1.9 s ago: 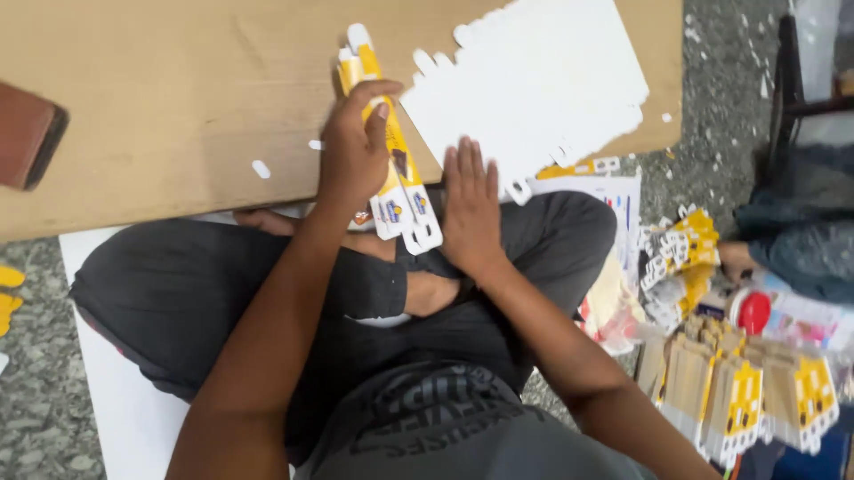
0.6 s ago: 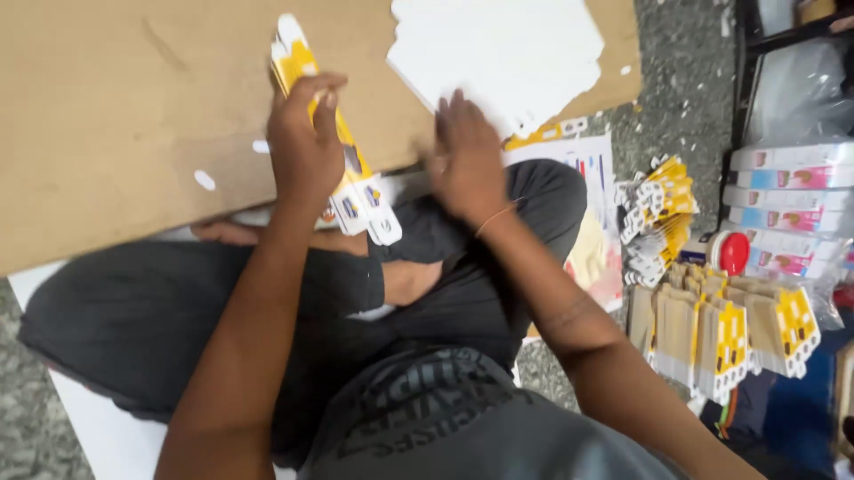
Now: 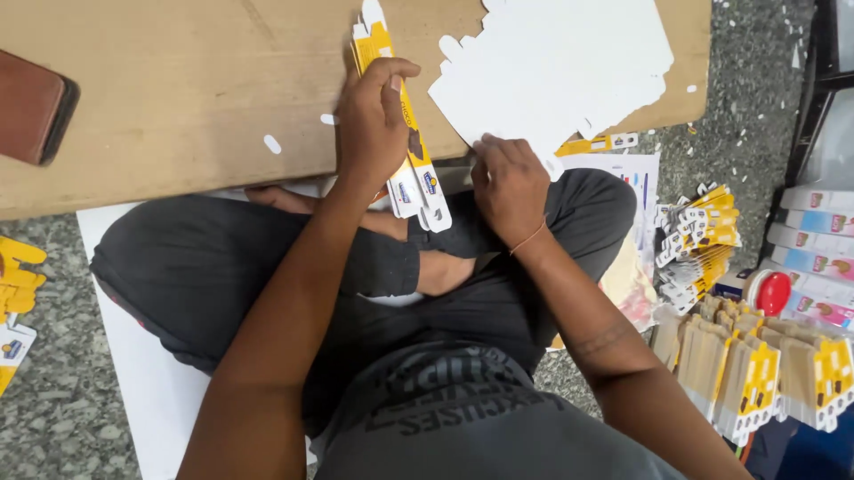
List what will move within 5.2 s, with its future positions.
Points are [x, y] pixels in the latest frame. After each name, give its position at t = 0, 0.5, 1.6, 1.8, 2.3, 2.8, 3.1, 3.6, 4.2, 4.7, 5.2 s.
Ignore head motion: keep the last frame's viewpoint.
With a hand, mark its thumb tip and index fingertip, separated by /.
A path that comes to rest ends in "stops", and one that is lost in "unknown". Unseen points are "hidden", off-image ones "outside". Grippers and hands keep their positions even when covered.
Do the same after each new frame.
bundle of folded yellow cartons: [398, 120] [398, 126] [384, 117] [378, 122] [386, 114] [393, 126] [378, 107] [400, 108] stops
white and yellow carton blank: [494, 107] [415, 116] hidden hidden hidden hidden hidden hidden hidden hidden hidden
white and yellow carton blank: hidden [491, 108] [448, 99] [401, 121] hidden hidden hidden hidden hidden hidden hidden
white and yellow carton blank: hidden hidden hidden hidden hidden [441, 116] [421, 120] hidden hidden hidden hidden
left hand: [392, 81]/[411, 73] [404, 82]/[406, 85] [384, 75]/[395, 73] [392, 82]/[382, 50] [391, 83]/[359, 12] [403, 80]/[405, 82] [395, 85]/[383, 48] [403, 81]/[373, 15] [404, 95]/[412, 56] [402, 92]/[410, 52] [401, 92]/[407, 60]
right hand: [482, 158]/[479, 148] [441, 140]/[440, 135] [451, 146]/[453, 138] [408, 157]/[407, 141] [418, 187]/[418, 141] [457, 132]/[456, 126] [423, 155]/[456, 131] [415, 182]/[437, 131] [493, 137]/[495, 124] [541, 96]/[627, 87] [467, 182]/[508, 118]

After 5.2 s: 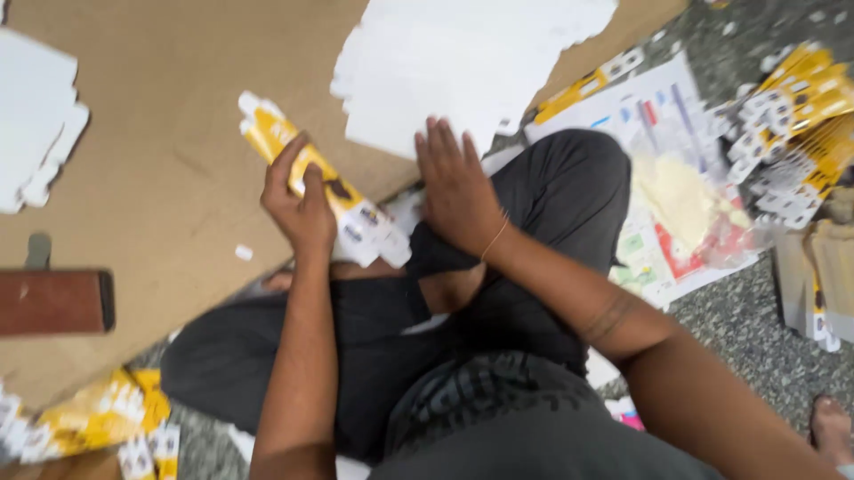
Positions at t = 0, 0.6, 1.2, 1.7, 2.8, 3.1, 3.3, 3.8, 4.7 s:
bundle of folded yellow cartons: [320, 180] [307, 175] [303, 179] [315, 189] [289, 180] [300, 188] [304, 187] [298, 189] [315, 189]
white and yellow carton blank: [407, 113] [320, 165] [306, 175] hidden hidden hidden hidden hidden hidden
white and yellow carton blank: hidden hidden hidden [395, 143] [293, 174] hidden hidden hidden hidden
white and yellow carton blank: hidden hidden hidden hidden [366, 155] [374, 145] [376, 151] [324, 174] hidden
left hand: [310, 169]/[301, 142] [297, 158]/[309, 159] [289, 162]/[249, 129] [296, 158]/[297, 145] [271, 164]/[223, 135] [279, 161]/[217, 137] [279, 164]/[287, 156] [285, 162]/[252, 141] [288, 163]/[298, 157]
right hand: [417, 210]/[423, 137] [341, 193]/[338, 185] [338, 229]/[323, 178] [405, 193]/[402, 174] [340, 243]/[327, 189] [360, 214]/[351, 184] [368, 214]/[371, 195] [342, 216]/[360, 171] [358, 191]/[356, 180]

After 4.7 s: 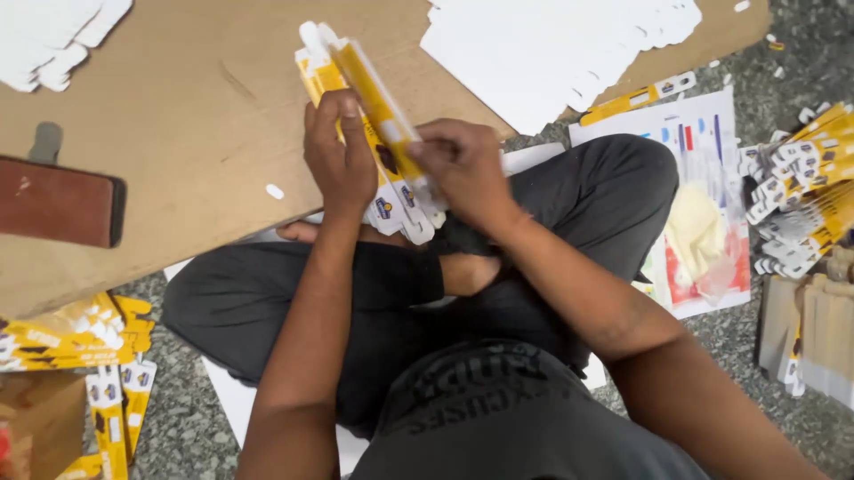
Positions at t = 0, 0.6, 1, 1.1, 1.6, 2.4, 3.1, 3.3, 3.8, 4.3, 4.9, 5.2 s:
bundle of folded yellow cartons: [367, 136] [339, 120] [351, 128] [356, 140] [351, 133] [353, 143] [346, 129] [353, 125] [367, 136] [366, 134] [348, 138] [364, 140]
white and yellow carton blank: [390, 123] [346, 116] hidden hidden hidden hidden hidden hidden hidden hidden hidden hidden
white and yellow carton blank: hidden hidden [458, 98] [432, 103] [385, 131] hidden hidden hidden hidden hidden hidden hidden
white and yellow carton blank: hidden hidden hidden hidden [458, 87] [449, 113] [357, 119] hidden hidden hidden hidden hidden
white and yellow carton blank: hidden hidden hidden hidden hidden hidden hidden hidden [481, 93] [412, 89] [354, 129] hidden
white and yellow carton blank: hidden hidden hidden hidden hidden hidden hidden hidden hidden [473, 85] [473, 85] [445, 106]
left hand: [347, 102]/[356, 98] [351, 103]/[306, 53] [346, 107]/[353, 102] [345, 104]/[355, 98] [362, 101]/[348, 84] [349, 107]/[357, 102] [359, 109]/[322, 62] [368, 108]/[326, 53] [359, 107]/[368, 102] [356, 107]/[366, 103] [361, 108]/[321, 57] [355, 107]/[348, 84]
right hand: [410, 147]/[409, 136] [383, 207]/[375, 155] [458, 164]/[451, 142] [441, 147]/[439, 133] [392, 163]/[408, 127] [422, 179]/[434, 160] [392, 196]/[397, 137] [414, 198]/[406, 150] [474, 147]/[477, 142] [433, 140]/[433, 137] [395, 191]/[383, 144] [439, 152]/[441, 139]

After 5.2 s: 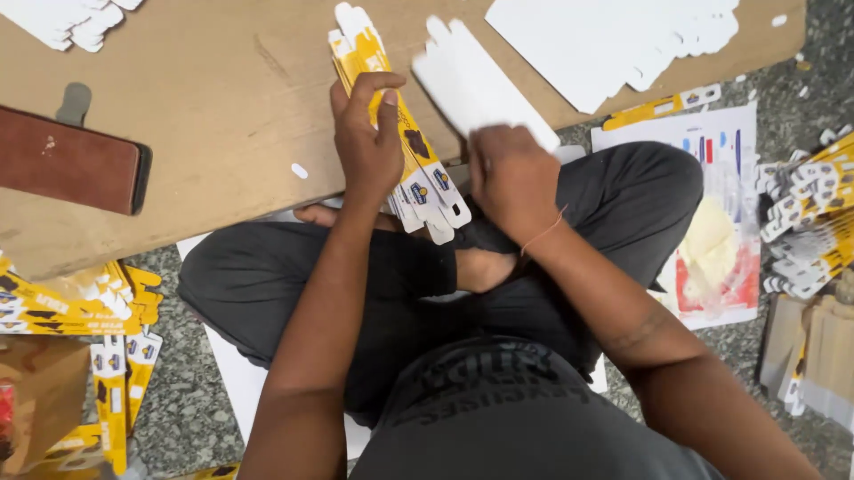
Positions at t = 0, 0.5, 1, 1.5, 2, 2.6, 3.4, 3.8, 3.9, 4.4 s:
bundle of folded yellow cartons: [396, 127] [383, 124] [390, 124] [382, 119] [394, 145] [374, 92] [392, 69] [378, 72] [378, 94] [392, 89]
white and yellow carton blank: [480, 100] [431, 143] [427, 136] hidden hidden hidden hidden hidden hidden hidden
left hand: [391, 94]/[387, 70] [409, 97]/[401, 87] [411, 106]/[378, 48] [390, 107]/[352, 52] [392, 143]/[336, 90] [372, 135]/[340, 59] [360, 115]/[340, 62] [363, 110]/[335, 62] [367, 113]/[338, 64] [370, 101]/[294, 39]
right hand: [468, 146]/[472, 133] [419, 169]/[426, 160] [417, 177]/[446, 100] [409, 209]/[407, 153] [423, 200]/[431, 155] [415, 108]/[421, 68] [447, 68]/[443, 29] [434, 102]/[436, 51] [427, 117]/[430, 63] [425, 140]/[444, 116]

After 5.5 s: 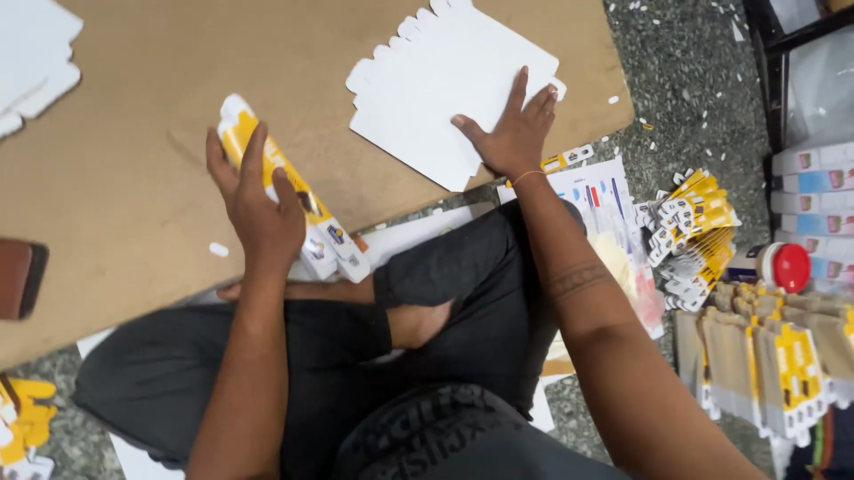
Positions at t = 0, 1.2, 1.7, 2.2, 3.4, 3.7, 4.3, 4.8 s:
white and yellow carton blank: hidden [352, 138] [354, 143] [313, 182] hidden hidden hidden hidden
white and yellow carton blank: hidden hidden hidden hidden [370, 151] [367, 150] [323, 179] hidden
left hand: [280, 176]/[263, 132] [292, 165]/[257, 137] [291, 161]/[249, 131] [297, 156]/[275, 141] [294, 162]/[250, 127] [301, 165]/[255, 134] [299, 162]/[254, 130] [301, 162]/[282, 140]
right hand: [457, 123]/[533, 75] [320, 206]/[330, 159] [348, 209]/[343, 183] [325, 194]/[325, 177] [338, 225]/[328, 184] [358, 219]/[351, 190] [340, 220]/[344, 174] [388, 211]/[391, 174]

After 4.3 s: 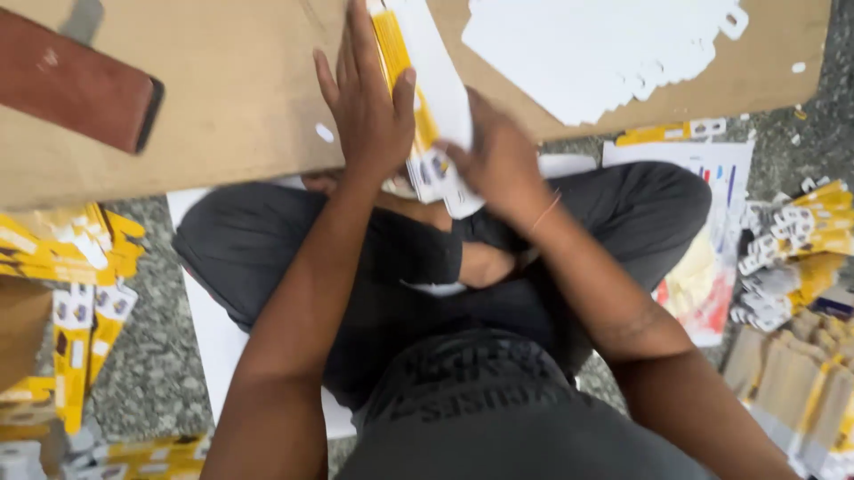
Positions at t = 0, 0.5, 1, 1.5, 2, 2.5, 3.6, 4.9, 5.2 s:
bundle of folded yellow cartons: [407, 100] [410, 105] [396, 102] [400, 111] [411, 104] [407, 104] [410, 101] [397, 99] [390, 90]
white and yellow carton blank: hidden [507, 88] [424, 103] hidden hidden hidden hidden hidden hidden
white and yellow carton blank: hidden hidden hidden [511, 91] [428, 101] hidden hidden hidden hidden
white and yellow carton blank: hidden hidden hidden hidden hidden hidden [477, 133] [430, 110] hidden
left hand: [410, 72]/[371, 20] [412, 73]/[398, 41] [405, 85]/[366, 36] [399, 79]/[385, 49] [408, 80]/[361, 24] [407, 78]/[400, 61] [420, 81]/[417, 67] [412, 81]/[374, 30] [405, 78]/[369, 18]
right hand: [437, 152]/[458, 100] [491, 156]/[510, 115] [428, 148]/[452, 105] [496, 140]/[518, 113] [440, 161]/[457, 136] [508, 146]/[518, 116] [489, 121]/[493, 110] [425, 140]/[450, 82] [417, 177]/[429, 116]

